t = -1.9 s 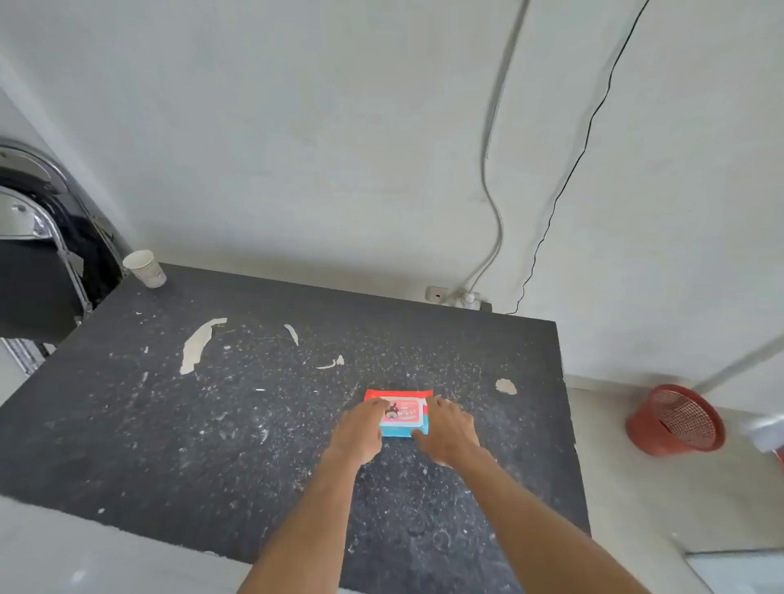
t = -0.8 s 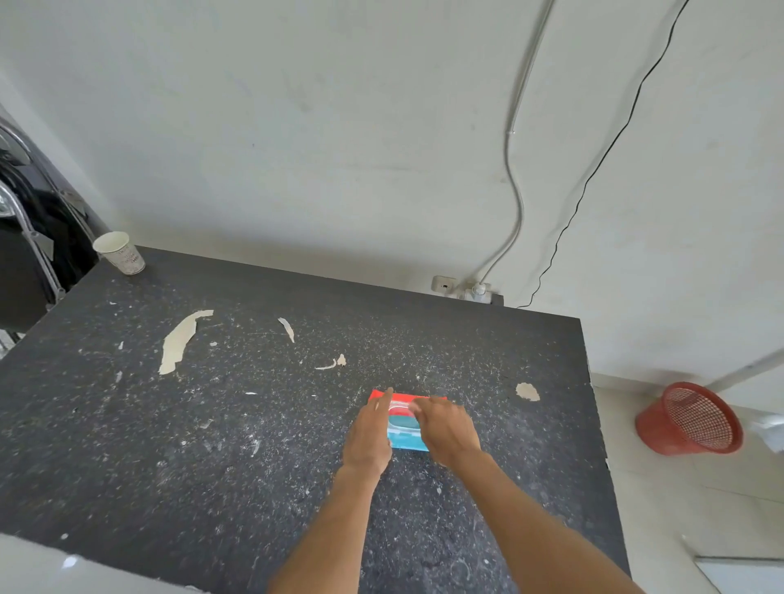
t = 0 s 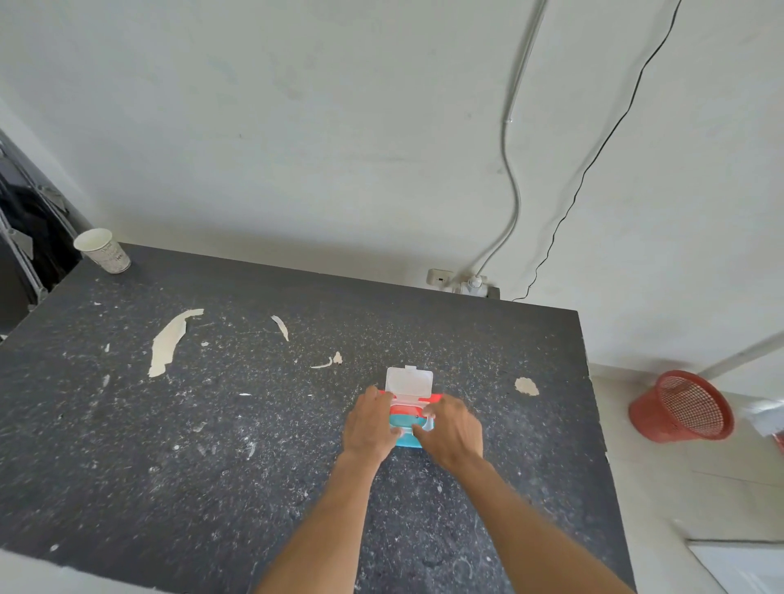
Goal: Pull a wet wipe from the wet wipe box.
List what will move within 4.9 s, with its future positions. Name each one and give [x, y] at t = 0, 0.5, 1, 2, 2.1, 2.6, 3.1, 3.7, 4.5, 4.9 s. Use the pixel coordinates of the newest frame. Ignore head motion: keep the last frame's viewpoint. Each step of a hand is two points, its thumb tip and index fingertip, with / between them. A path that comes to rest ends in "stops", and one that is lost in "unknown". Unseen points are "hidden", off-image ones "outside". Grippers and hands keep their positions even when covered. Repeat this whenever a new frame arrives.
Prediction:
left hand: [403, 423]/[393, 393] [402, 422]/[393, 393] [399, 409]/[397, 395] [393, 398]/[390, 394] [393, 398]/[387, 397] [392, 402]/[388, 402] [399, 416]/[396, 400] [400, 413]/[394, 398] [403, 412]/[397, 405] [402, 419]/[394, 410]
right hand: [415, 421]/[422, 412] [419, 419]/[426, 418] [402, 405]/[388, 404] [413, 401]/[414, 396] [423, 410]/[412, 412] [410, 410]/[409, 412] [420, 411]/[421, 415] [408, 413]/[406, 411] [410, 407]/[413, 400] [425, 414]/[420, 398]

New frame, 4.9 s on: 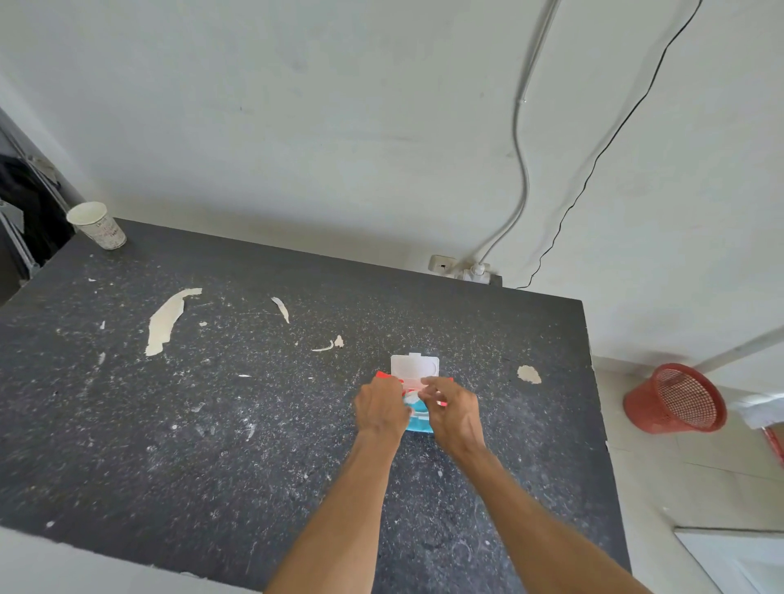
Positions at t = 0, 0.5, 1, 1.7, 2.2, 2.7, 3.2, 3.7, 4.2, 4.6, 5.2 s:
white wet wipe: [413, 397] [463, 368] [439, 395] [424, 395] [414, 396] [407, 389] [391, 396] [389, 391] [374, 398] [300, 401] [371, 383]
small white piece of wet wipe: hidden hidden hidden hidden hidden hidden hidden hidden hidden [425, 396] [400, 415]
left hand: [404, 404]/[396, 394] [411, 398]/[408, 384] [424, 382]/[423, 403] [394, 387]/[400, 388] [392, 389]/[401, 383] [364, 384]/[373, 379] [329, 396]/[337, 389] [339, 387]/[342, 381] [319, 393]/[323, 386] [287, 393]/[294, 390] [366, 354]/[379, 362]
right hand: [428, 399]/[423, 383] [493, 357]/[489, 361] [467, 381]/[458, 384] [430, 400]/[443, 398] [428, 377]/[440, 381] [452, 384]/[453, 385] [460, 388]/[462, 385] [421, 393]/[420, 385] [415, 386]/[410, 383] [436, 382]/[428, 383] [416, 403]/[417, 387]

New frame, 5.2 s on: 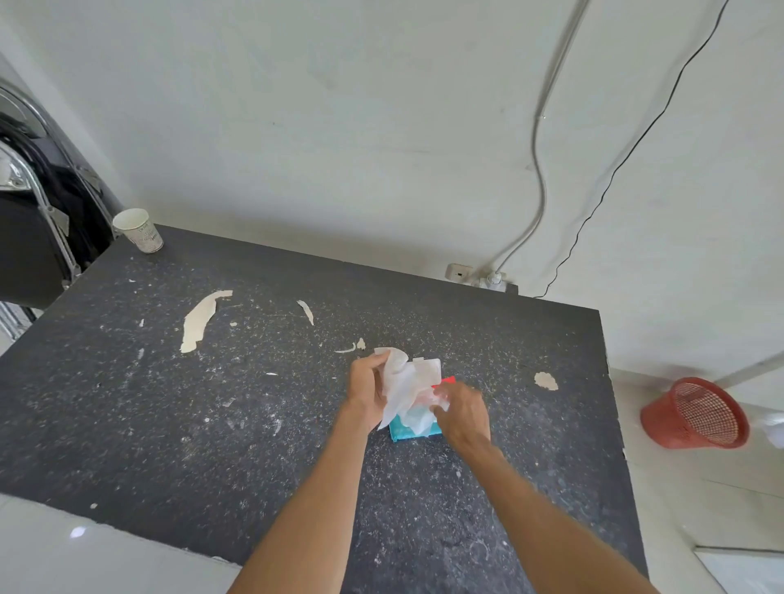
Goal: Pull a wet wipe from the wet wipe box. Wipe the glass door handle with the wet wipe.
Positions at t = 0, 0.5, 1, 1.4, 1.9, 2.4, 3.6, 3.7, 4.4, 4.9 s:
white wet wipe: [396, 382] [378, 380] [386, 380] [444, 359] [699, 374] outside hidden hidden hidden hidden
small white piece of wet wipe: [420, 415] [412, 427] [408, 431] [408, 431] hidden hidden hidden hidden hidden hidden
left hand: [390, 354]/[403, 362] [371, 356]/[385, 356] [382, 357]/[393, 357] [450, 336]/[456, 345] [694, 342]/[690, 338] outside unknown
right hand: [436, 404]/[437, 389] [412, 411]/[415, 392] [416, 455]/[427, 436] [465, 348]/[438, 353] [741, 378]/[700, 378] outside unknown

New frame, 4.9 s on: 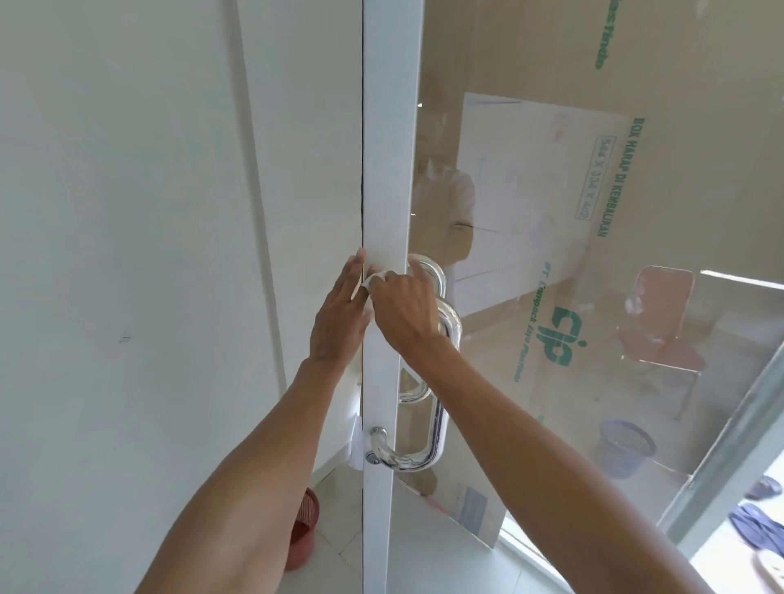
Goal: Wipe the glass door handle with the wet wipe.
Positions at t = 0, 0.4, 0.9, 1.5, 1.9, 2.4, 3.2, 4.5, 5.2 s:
white wet wipe: [376, 280] [386, 287] [385, 290] [407, 295] [428, 301] [451, 320] [446, 314] [445, 385] [441, 411]
left hand: [369, 311]/[372, 266] [373, 314]/[367, 246] [373, 301]/[374, 248] [374, 301]/[382, 246] [380, 303]/[385, 253] [383, 300]/[384, 266] [383, 303]/[385, 267] [378, 304]/[387, 265] [377, 304]/[386, 264]
right hand: [388, 297]/[379, 293] [397, 297]/[398, 297] [407, 299]/[397, 289] [424, 306]/[420, 292] [428, 316]/[436, 301] [438, 326]/[452, 323] [433, 318]/[451, 312] [429, 377]/[444, 387] [426, 406]/[438, 413]

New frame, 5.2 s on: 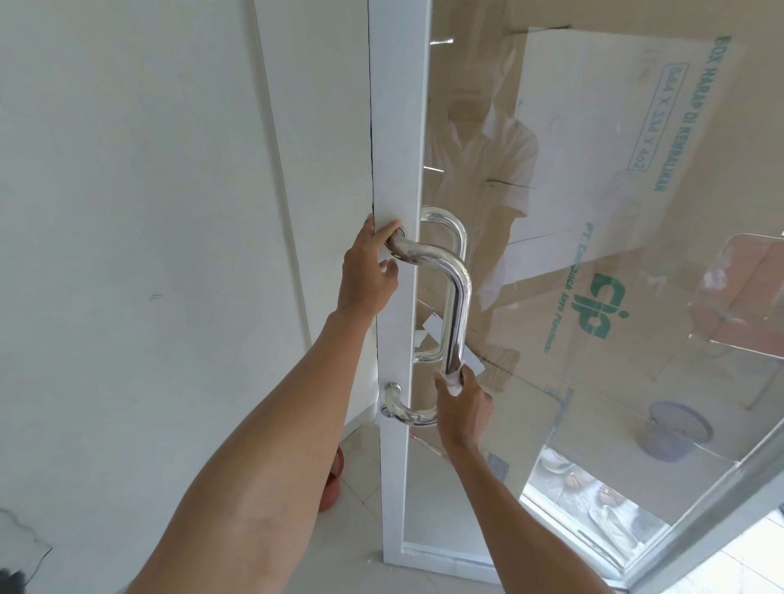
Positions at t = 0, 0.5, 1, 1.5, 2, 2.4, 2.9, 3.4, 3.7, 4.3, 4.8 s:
white wet wipe: [453, 381] [426, 421] [460, 306] [461, 304] [461, 282] [410, 250] [432, 258] [426, 253] [448, 266] [418, 256] [397, 244]
left hand: [385, 266]/[396, 221] [388, 265]/[396, 223] [380, 266]/[391, 220] [378, 266]/[391, 222] [379, 265]/[391, 221] [383, 272]/[392, 220] [408, 265]/[430, 242] [405, 266]/[410, 241] [433, 276]/[445, 247] [400, 271]/[408, 237] [407, 258]/[393, 236]
right hand: [438, 375]/[451, 382] [427, 408]/[436, 416] [444, 295]/[460, 307] [444, 299]/[459, 304] [444, 281]/[460, 276] [396, 269]/[412, 221] [413, 263]/[432, 233] [448, 296]/[460, 289] [447, 295]/[457, 286] [449, 295]/[463, 293] [449, 294]/[464, 294]

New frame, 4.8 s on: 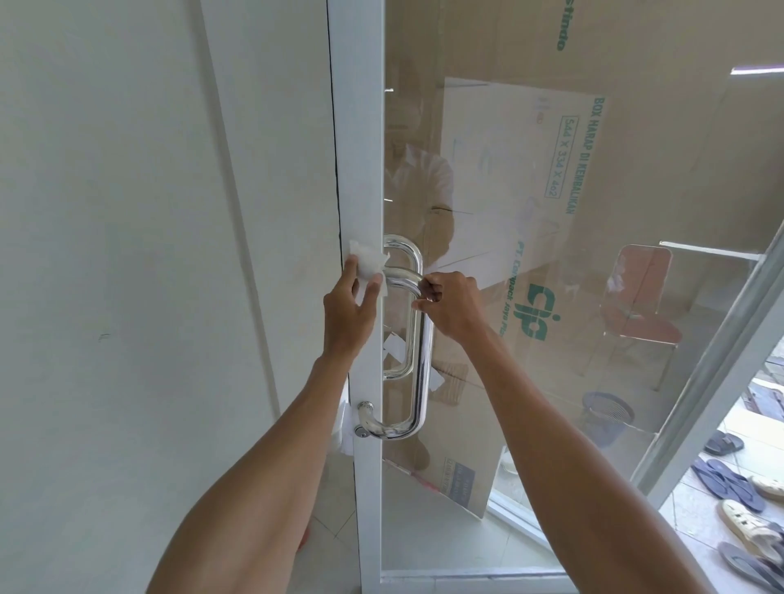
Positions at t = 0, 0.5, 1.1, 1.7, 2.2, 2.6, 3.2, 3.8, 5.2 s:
white wet wipe: [368, 265] [364, 273] [390, 277] [413, 300] [370, 278] [426, 298] [420, 366] [421, 367] [417, 418]
left hand: [377, 276]/[363, 258] [361, 257]/[363, 267] [420, 269]/[408, 284] [416, 322]/[425, 303] [343, 294]/[349, 255] [355, 282]/[362, 255] [364, 281]/[364, 258] [372, 282]/[363, 257] [374, 304]/[357, 262]
right hand: [415, 305]/[428, 303] [415, 308]/[431, 305] [425, 289]/[432, 262] [415, 293]/[411, 294] [383, 262]/[382, 268] [418, 306]/[430, 289] [410, 368]/[422, 373] [410, 367]/[424, 369] [404, 415]/[412, 419]

